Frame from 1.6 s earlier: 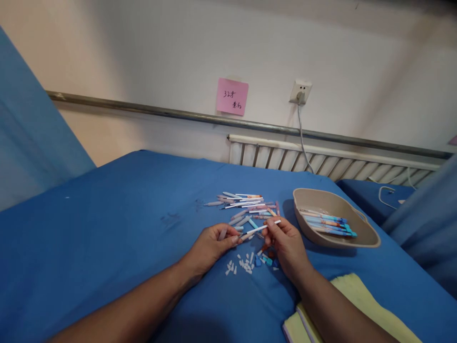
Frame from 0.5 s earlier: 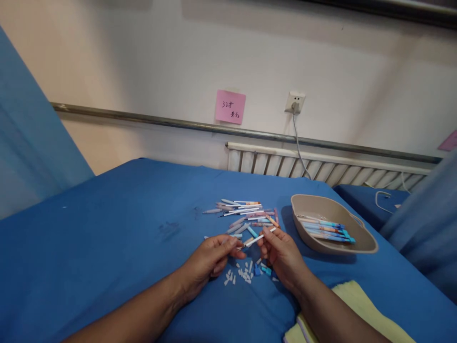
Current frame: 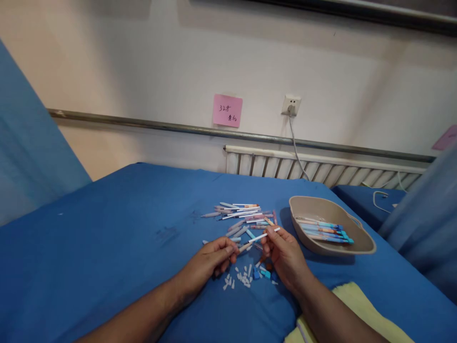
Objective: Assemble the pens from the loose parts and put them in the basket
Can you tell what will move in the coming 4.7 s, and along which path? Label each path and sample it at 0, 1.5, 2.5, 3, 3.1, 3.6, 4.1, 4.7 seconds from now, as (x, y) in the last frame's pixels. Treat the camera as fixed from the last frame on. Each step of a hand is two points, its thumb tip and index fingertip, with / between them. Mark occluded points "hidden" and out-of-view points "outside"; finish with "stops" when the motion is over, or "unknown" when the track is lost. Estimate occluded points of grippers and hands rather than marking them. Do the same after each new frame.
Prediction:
white pen refill: (263, 235) (247, 266) (238, 233) (236, 229) (236, 229) (238, 230) (240, 231) (243, 233)
pale grey-pink pen barrel: (241, 249) (233, 281) (231, 259) (230, 252) (230, 253) (231, 254) (231, 253) (233, 241)
left hand: (238, 245)/(238, 254) (247, 265)/(252, 271) (238, 248)/(242, 249) (235, 247)/(236, 244) stops
right hand: (270, 228)/(266, 235) (254, 251)/(240, 250) (278, 222)/(273, 228) (277, 230)/(277, 234) (278, 233)/(278, 235) (272, 236)/(271, 230) (266, 234)/(267, 233) (268, 226)/(265, 231)

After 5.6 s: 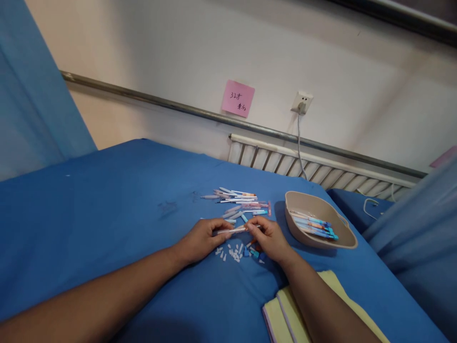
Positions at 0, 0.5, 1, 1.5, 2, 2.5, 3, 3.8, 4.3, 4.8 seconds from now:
pale grey-pink pen barrel: (226, 232) (229, 232) (230, 225) (232, 225) (228, 226) (233, 225) (227, 224) (303, 214) (299, 213) hidden
pale pink pen top: (248, 227) (249, 229) (245, 227) (245, 226) (246, 227) (251, 226) (248, 225) (318, 218) hidden hidden
left hand: (232, 234)/(236, 232) (233, 235)/(235, 234) (228, 218)/(228, 225) (231, 224)/(227, 226) (232, 229)/(230, 220) (231, 223)/(229, 224) (232, 230)/(228, 224) (231, 219)/(228, 215) (230, 220)/(227, 216) (214, 204)/(213, 201)
right hand: (250, 226)/(247, 230) (244, 234)/(242, 232) (246, 228)/(245, 234) (247, 228)/(246, 232) (247, 228)/(244, 230) (247, 229)/(245, 227) (245, 228)/(242, 224) (317, 218)/(315, 217) (306, 208)/(303, 205) (261, 214)/(258, 216)

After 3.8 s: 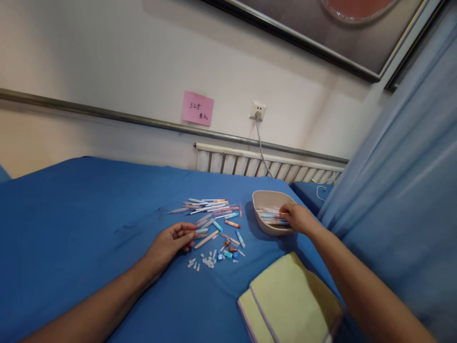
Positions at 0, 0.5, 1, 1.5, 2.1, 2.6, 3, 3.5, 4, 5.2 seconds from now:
white pen refill: hidden hidden hidden hidden hidden (221, 227) (224, 220) (220, 222) (218, 222) (220, 216)
lavender pen barrel: hidden hidden (181, 245) (181, 245) (181, 245) (181, 245) (181, 245) (181, 245) (181, 245) (175, 255)
left hand: (200, 233)/(198, 229) (199, 234)/(198, 230) (182, 221)/(181, 218) (185, 221)/(183, 220) (183, 222)/(182, 220) (176, 224)/(178, 221) (178, 226)/(182, 223) (180, 218)/(193, 211) (184, 217)/(192, 216) (174, 258)/(177, 251)
right hand: (281, 214)/(279, 214) (270, 207)/(268, 205) (232, 221)/(230, 223) (229, 224)/(225, 222) (225, 227)/(222, 224) (227, 229)/(224, 228) (227, 223)/(223, 220) (223, 224)/(218, 223) (222, 225)/(219, 225) (224, 217)/(224, 220)

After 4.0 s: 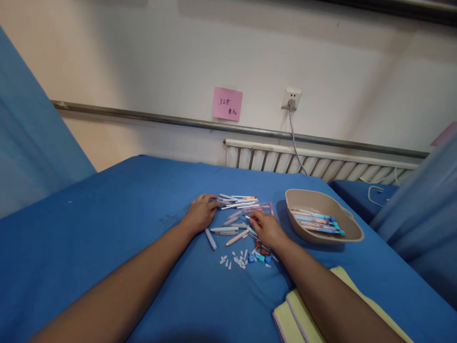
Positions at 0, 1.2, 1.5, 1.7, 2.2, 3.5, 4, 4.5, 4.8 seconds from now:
white pen refill: (248, 217) (250, 211) (244, 218) (235, 227) (232, 234) (249, 247) (229, 218) stops
lavender pen barrel: (211, 238) (208, 248) (209, 231) (210, 230) (213, 235) (232, 255) (215, 244) (214, 246) (216, 242)
left hand: (215, 209)/(222, 208) (207, 248)/(210, 242) (209, 232)/(209, 233) (209, 230)/(212, 231) (211, 236)/(214, 234) (236, 259)/(240, 259) (225, 237)/(227, 241) stops
right hand: (252, 220)/(248, 219) (254, 213)/(253, 215) (248, 219)/(248, 220) (242, 227)/(242, 229) (238, 234)/(238, 236) (257, 214)/(234, 221) unknown

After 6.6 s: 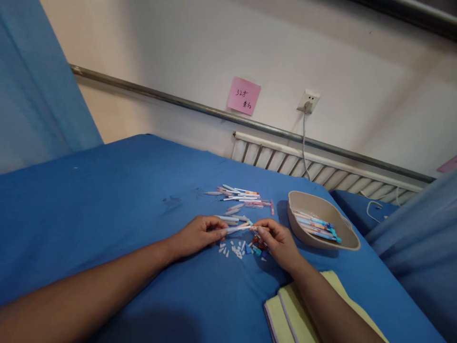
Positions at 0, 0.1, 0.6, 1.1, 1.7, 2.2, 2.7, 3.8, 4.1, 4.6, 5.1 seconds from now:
lavender pen barrel: (230, 230) (231, 231) (228, 238) (232, 236) (229, 237) (232, 242) (227, 240) (227, 224) (228, 225) (227, 228) (228, 231)
orange pen top: (256, 228) (256, 229) (250, 237) (252, 236) (250, 238) (249, 242) (251, 238) (241, 215) (242, 216) (243, 220) (244, 225)
small white pen plunger: hidden hidden hidden hidden hidden hidden hidden (253, 241) (250, 242) (254, 222) (257, 223)
left hand: (230, 233)/(230, 235) (230, 234)/(230, 238) (233, 241)/(232, 245) (232, 225)/(233, 241) (235, 238)/(235, 231) (235, 236)/(231, 250) (235, 247)/(234, 245) (230, 227)/(231, 228) (232, 228)/(231, 228) (231, 230)/(231, 231) (231, 235)/(233, 233)
right hand: (259, 229)/(253, 229) (259, 229)/(253, 230) (249, 239)/(243, 239) (249, 240)/(244, 237) (249, 242)/(242, 239) (247, 246)/(241, 242) (246, 245)/(247, 230) (262, 240)/(255, 239) (255, 245)/(255, 241) (259, 226)/(258, 227) (262, 224)/(260, 224)

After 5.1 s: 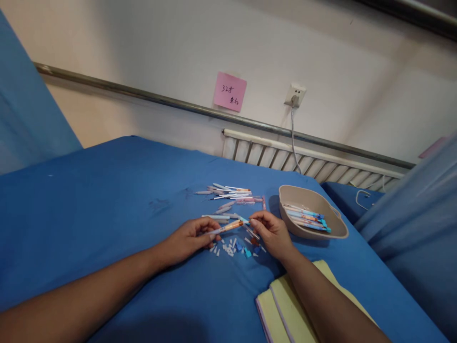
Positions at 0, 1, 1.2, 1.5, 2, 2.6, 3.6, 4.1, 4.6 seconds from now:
lavender pen barrel: (217, 232) (221, 237) (220, 238) (220, 233) (224, 234) (297, 194) hidden hidden hidden
orange pen top: (233, 225) (237, 232) (237, 232) (236, 226) (237, 227) (320, 191) hidden hidden hidden
left hand: (220, 236)/(222, 233) (222, 239)/(224, 242) (223, 241)/(225, 242) (221, 236)/(224, 236) (227, 240)/(230, 243) (305, 197)/(300, 196) (304, 211)/(301, 208) (275, 188)/(272, 187) (186, 202)/(186, 200)
right hand: (252, 222)/(250, 222) (249, 223)/(253, 233) (253, 221)/(251, 233) (255, 221)/(251, 217) (249, 222)/(249, 229) (245, 227)/(244, 233) (243, 230)/(234, 221) (254, 219)/(248, 228) (261, 216)/(255, 226)

